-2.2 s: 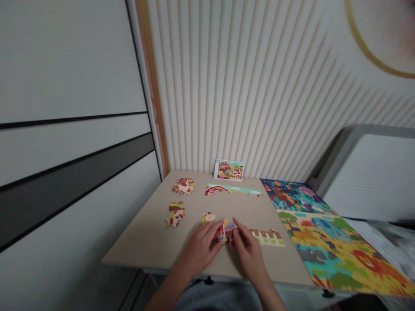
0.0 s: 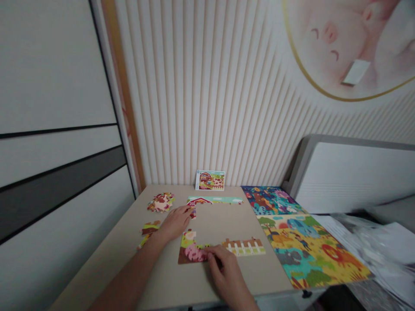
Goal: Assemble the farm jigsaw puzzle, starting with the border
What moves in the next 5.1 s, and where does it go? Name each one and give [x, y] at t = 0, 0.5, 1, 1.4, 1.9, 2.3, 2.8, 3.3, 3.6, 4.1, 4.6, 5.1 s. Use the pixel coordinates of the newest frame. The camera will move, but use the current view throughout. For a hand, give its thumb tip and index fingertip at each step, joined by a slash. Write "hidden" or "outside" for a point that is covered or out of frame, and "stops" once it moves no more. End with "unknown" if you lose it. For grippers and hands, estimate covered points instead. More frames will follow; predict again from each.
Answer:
green and brown edge puzzle piece: [150, 227] [150, 227] [150, 227] [150, 227] [150, 227] [150, 227] [150, 227] [150, 227] [150, 227] [150, 227] [150, 227] [161, 228]
cow-spotted edge puzzle piece: [149, 242] [149, 242] [149, 242] [149, 242] [149, 242] [149, 242] [149, 242] [149, 242] [149, 242] [150, 244] [150, 264] [150, 264]
left hand: [189, 217]/[195, 209] [188, 216]/[194, 210] [188, 216]/[193, 209] [188, 216]/[191, 211] [188, 216]/[191, 212] [189, 215]/[192, 210] [190, 221]/[193, 216] [200, 283]/[209, 259] [200, 283]/[206, 258] [146, 255]/[147, 246] [153, 244]/[156, 233] [160, 235]/[161, 228]
right hand: [210, 254]/[202, 253] [210, 254]/[202, 252] [254, 246]/[247, 241] [258, 252]/[250, 243] [247, 210]/[242, 207] [246, 207]/[240, 204] [251, 238]/[244, 228] [246, 257]/[241, 245] stops

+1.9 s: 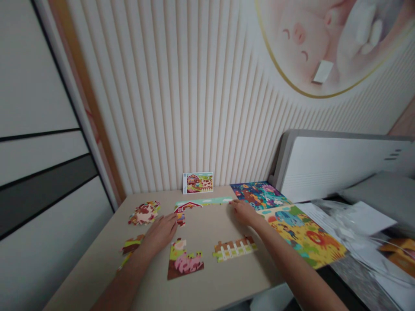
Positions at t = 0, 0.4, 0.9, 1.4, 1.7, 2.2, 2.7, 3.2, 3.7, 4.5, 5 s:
green and brown edge puzzle piece: [132, 243] [132, 243] [132, 243] [132, 243] [132, 243] [132, 243] [132, 243] [145, 243] [158, 239] [205, 255] [201, 255]
cow-spotted edge puzzle piece: hidden hidden hidden [131, 262] [131, 262] [132, 265] [132, 289] stops
left hand: [177, 224]/[180, 219] [177, 223]/[181, 217] [178, 230]/[182, 223] [192, 297]/[201, 269] [192, 297]/[198, 268] [129, 278]/[130, 267] [136, 263]/[139, 250] [144, 250]/[146, 243] [155, 247]/[154, 231] [202, 266]/[205, 249] [200, 265]/[200, 245]
right hand: [238, 209]/[232, 206] [236, 206]/[230, 203] [242, 238]/[236, 229] [240, 258]/[234, 247] [239, 258]/[237, 246] [239, 259]/[237, 246] [239, 259]/[237, 246] [239, 259]/[236, 247] [239, 259]/[236, 246] [241, 258]/[235, 247] [215, 253]/[210, 241]

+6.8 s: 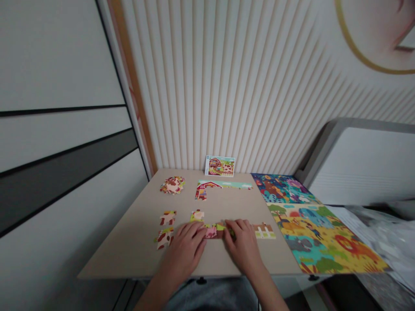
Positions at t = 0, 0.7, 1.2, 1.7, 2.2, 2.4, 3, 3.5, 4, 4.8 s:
white fence puzzle section: [261, 232] [261, 232] [252, 232] stops
left hand: [205, 240]/[210, 231] [201, 243]/[207, 234] [209, 250]/[218, 235] [220, 254]/[227, 236] [220, 255]/[228, 236] [221, 255]/[229, 235] [216, 252]/[222, 232] [203, 249]/[206, 232] [201, 249]/[206, 230] [168, 245]/[168, 236]
right hand: [228, 230]/[225, 224] [225, 232]/[224, 228] [243, 235]/[239, 225] [243, 238]/[236, 227] [242, 237]/[235, 228] [241, 238]/[233, 230] [250, 242]/[243, 231] [266, 252]/[263, 240] [265, 247]/[264, 232] [258, 239]/[256, 231]

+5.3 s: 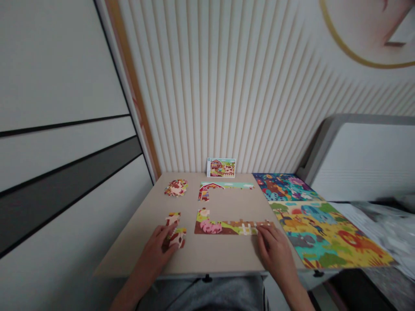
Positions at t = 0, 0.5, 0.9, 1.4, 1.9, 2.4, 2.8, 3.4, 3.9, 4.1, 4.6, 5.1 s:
green and brown edge puzzle piece: [228, 228] hidden hidden hidden [224, 214] hidden hidden hidden hidden hidden hidden [228, 212]
pig corner puzzle section: [206, 225] [206, 225] [206, 225] [206, 225] [206, 217] [206, 215] [207, 215] stops
white fence puzzle section: [254, 228] [254, 228] [254, 228] [260, 228] [255, 217] [254, 216] stops
cow-spotted edge puzzle piece: [178, 238] [210, 243] [211, 239] [224, 231] [222, 222] [221, 220] [222, 220] [222, 220] [222, 225] stops
left hand: [177, 242]/[178, 225] [211, 242]/[216, 224] [209, 235]/[212, 218] [203, 235]/[206, 211] [203, 225]/[206, 206] [202, 221]/[207, 205] [202, 221]/[207, 204] [202, 220]/[207, 203] [206, 219]/[210, 204] [207, 220]/[209, 203] [211, 216]/[211, 200] [212, 217]/[211, 200]
right hand: [258, 237]/[254, 230] [217, 240]/[214, 225] [215, 238]/[211, 230] [229, 227]/[223, 221] [226, 218]/[221, 214] [226, 216]/[221, 213] [226, 216]/[220, 212] [226, 216]/[221, 213] [227, 221]/[220, 217] [227, 222]/[221, 217] stops

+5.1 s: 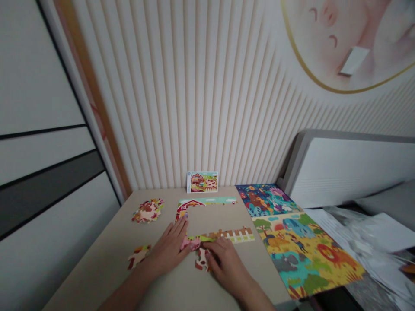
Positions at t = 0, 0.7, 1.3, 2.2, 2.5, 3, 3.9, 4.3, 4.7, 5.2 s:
cow-spotted edge puzzle piece: [202, 258] [235, 238] [244, 238] [264, 228] [253, 210] [248, 209] [249, 205] [223, 227] [189, 257] [187, 259]
cow-spotted puzzle piece with yellow edge: [138, 257] [138, 257] [138, 257] [138, 257] [138, 257] [138, 257] [139, 257] [139, 258] [140, 259] [198, 228]
left hand: [191, 245]/[190, 222] [189, 245]/[190, 221] [189, 246]/[190, 221] [190, 245]/[190, 223] [190, 244]/[190, 223] [190, 244]/[190, 223] [161, 258]/[163, 237] [137, 271]/[143, 250] [141, 265]/[143, 254] [196, 231]/[199, 217]
right hand: [210, 255]/[201, 247] [241, 241]/[242, 238] [249, 243]/[252, 230] [269, 229]/[268, 223] [260, 209]/[257, 204] [254, 206]/[251, 204] [254, 207]/[252, 205] [231, 223]/[228, 221] [200, 256]/[193, 247] [201, 233]/[197, 228]

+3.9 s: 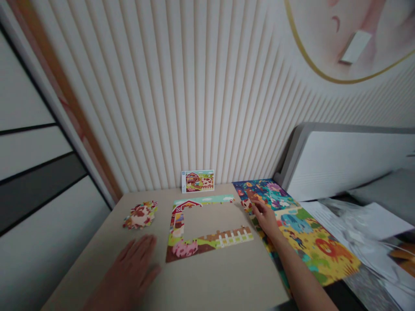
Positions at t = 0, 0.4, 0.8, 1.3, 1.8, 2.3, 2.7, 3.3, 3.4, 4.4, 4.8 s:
cow-spotted edge puzzle piece: [247, 205] [221, 231] [185, 267] [183, 272] [188, 262] [190, 261] [196, 273] [190, 290] stops
cow-spotted puzzle piece with yellow edge: [132, 269] [132, 270] [133, 271] [194, 236] [230, 203] [229, 208] [227, 213] [211, 275] [209, 271] stops
pink and brown cow puzzle piece: [141, 215] [141, 215] [141, 215] [141, 215] [141, 215] [141, 215] [141, 215] [141, 214] [141, 216] [185, 215] [187, 214]
left hand: [157, 267]/[158, 244] [130, 284]/[136, 260] [134, 279]/[135, 265] [191, 239]/[195, 223] [189, 285]/[194, 255] [190, 283]/[194, 256] [198, 297]/[200, 272] [146, 215]/[142, 211] [144, 218]/[137, 212] [180, 219]/[178, 208] [177, 216]/[177, 209]
right hand: [253, 206]/[251, 203] [229, 226]/[226, 223] [198, 265]/[190, 255] [198, 242]/[193, 235] [231, 205]/[231, 202] [231, 211]/[230, 206] [228, 215]/[229, 209] [219, 265]/[210, 257] [218, 263]/[210, 255] [195, 219]/[194, 211] [198, 215]/[197, 211]

